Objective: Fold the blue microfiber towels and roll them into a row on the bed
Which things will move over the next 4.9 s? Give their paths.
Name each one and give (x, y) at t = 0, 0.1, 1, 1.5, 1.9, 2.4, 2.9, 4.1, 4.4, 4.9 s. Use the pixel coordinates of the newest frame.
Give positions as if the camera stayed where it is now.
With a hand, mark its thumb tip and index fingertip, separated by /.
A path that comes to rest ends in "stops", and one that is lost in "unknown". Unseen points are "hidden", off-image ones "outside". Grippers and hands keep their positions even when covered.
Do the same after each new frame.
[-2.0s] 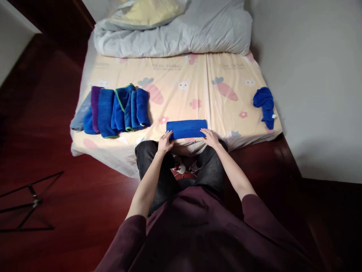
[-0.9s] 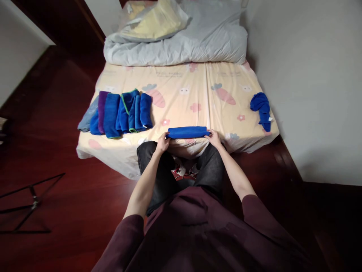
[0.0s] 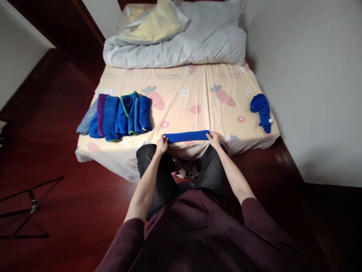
blue microfiber towel: (187, 136) (187, 136) (186, 137) (185, 136) (186, 135) (184, 123) (157, 112) (152, 109) stops
left hand: (167, 138)/(167, 135) (167, 138)/(167, 135) (166, 136)/(165, 135) (185, 143)/(183, 143) (182, 134)/(179, 139) (186, 121)/(182, 120) (162, 111)/(160, 109) (154, 112)/(151, 107) stops
right hand: (205, 132)/(206, 133) (205, 132)/(206, 133) (203, 134)/(201, 129) (195, 136)/(192, 132) (195, 137)/(192, 133) (192, 138)/(193, 125) unknown

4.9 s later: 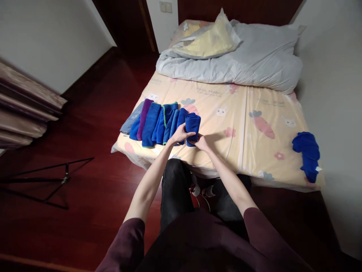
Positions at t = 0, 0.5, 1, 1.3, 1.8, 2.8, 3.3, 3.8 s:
blue microfiber towel: (192, 128) (192, 128) (192, 126) (190, 124) (192, 121) (189, 125) stops
blue microfiber towel: (308, 153) (308, 153) (308, 153) (308, 153) (308, 153) (308, 151) (314, 153) (263, 171)
left hand: (196, 135)/(192, 127) (196, 136)/(193, 127) (195, 138)/(184, 114) (194, 138)/(182, 114) (199, 134)/(201, 126) (203, 178)/(206, 172) (208, 193)/(209, 188) (235, 207)/(242, 203)
right hand: (188, 142)/(190, 135) (188, 142)/(190, 136) (188, 143)/(200, 127) (190, 147)/(202, 131) (187, 150)/(190, 141) (302, 173)/(308, 170) (295, 162)/(292, 158) (241, 206)/(235, 204)

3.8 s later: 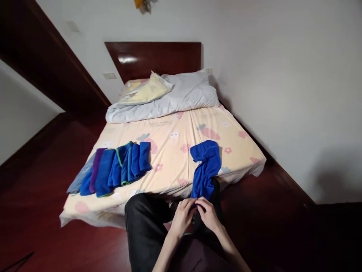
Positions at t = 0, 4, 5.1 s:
blue microfiber towel: (206, 166) (197, 151) (195, 156)
left hand: (194, 208)/(200, 201) (138, 138)/(136, 140) (151, 182)/(156, 182)

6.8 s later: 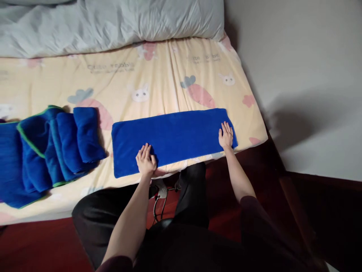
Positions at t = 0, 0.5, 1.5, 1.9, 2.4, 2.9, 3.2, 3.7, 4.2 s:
left hand: (153, 155)/(151, 145) (162, 150)/(158, 142) (117, 127)/(119, 121) (120, 124)/(119, 117) (134, 132)/(126, 124) stops
right hand: (221, 129)/(221, 123) (221, 130)/(221, 123) (221, 129)/(221, 123) (220, 130)/(220, 123) (221, 129)/(220, 123) (188, 122)/(187, 115) (187, 122)/(185, 115) (225, 110)/(224, 108) (221, 107)/(223, 103)

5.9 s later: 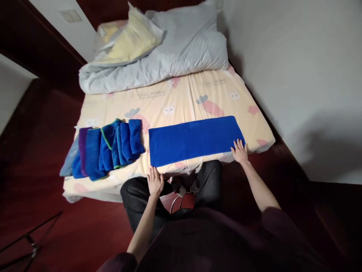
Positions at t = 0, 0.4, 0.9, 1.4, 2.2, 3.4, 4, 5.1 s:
blue microfiber towel: (196, 140) (196, 140) (196, 140) (196, 140) (197, 139) (212, 132) (183, 122) (165, 116)
right hand: (232, 148)/(233, 142) (211, 171)/(209, 168) (200, 164)/(201, 162) (199, 157)/(199, 157) (201, 158)/(198, 156) (245, 142)/(240, 141) (268, 95)/(271, 86) (197, 101)/(204, 100)

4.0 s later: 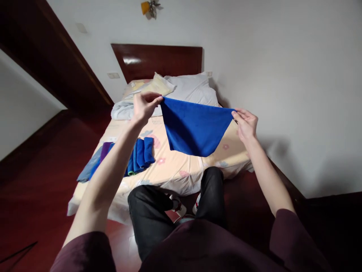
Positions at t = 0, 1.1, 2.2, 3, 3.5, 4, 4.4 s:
blue microfiber towel: (195, 127) (179, 130) (180, 155) (180, 159) stops
left hand: (163, 98)/(160, 97) (154, 120)/(151, 119) (162, 174)/(161, 172) (166, 171)/(162, 171) (163, 149)/(162, 149) (165, 146)/(165, 146) (164, 144)/(164, 144)
right hand: (231, 111)/(234, 109) (201, 120)/(205, 120) (196, 166)/(200, 165) (195, 167)/(199, 163) (191, 148)/(194, 147) (189, 143)/(190, 142) (191, 141)/(191, 141)

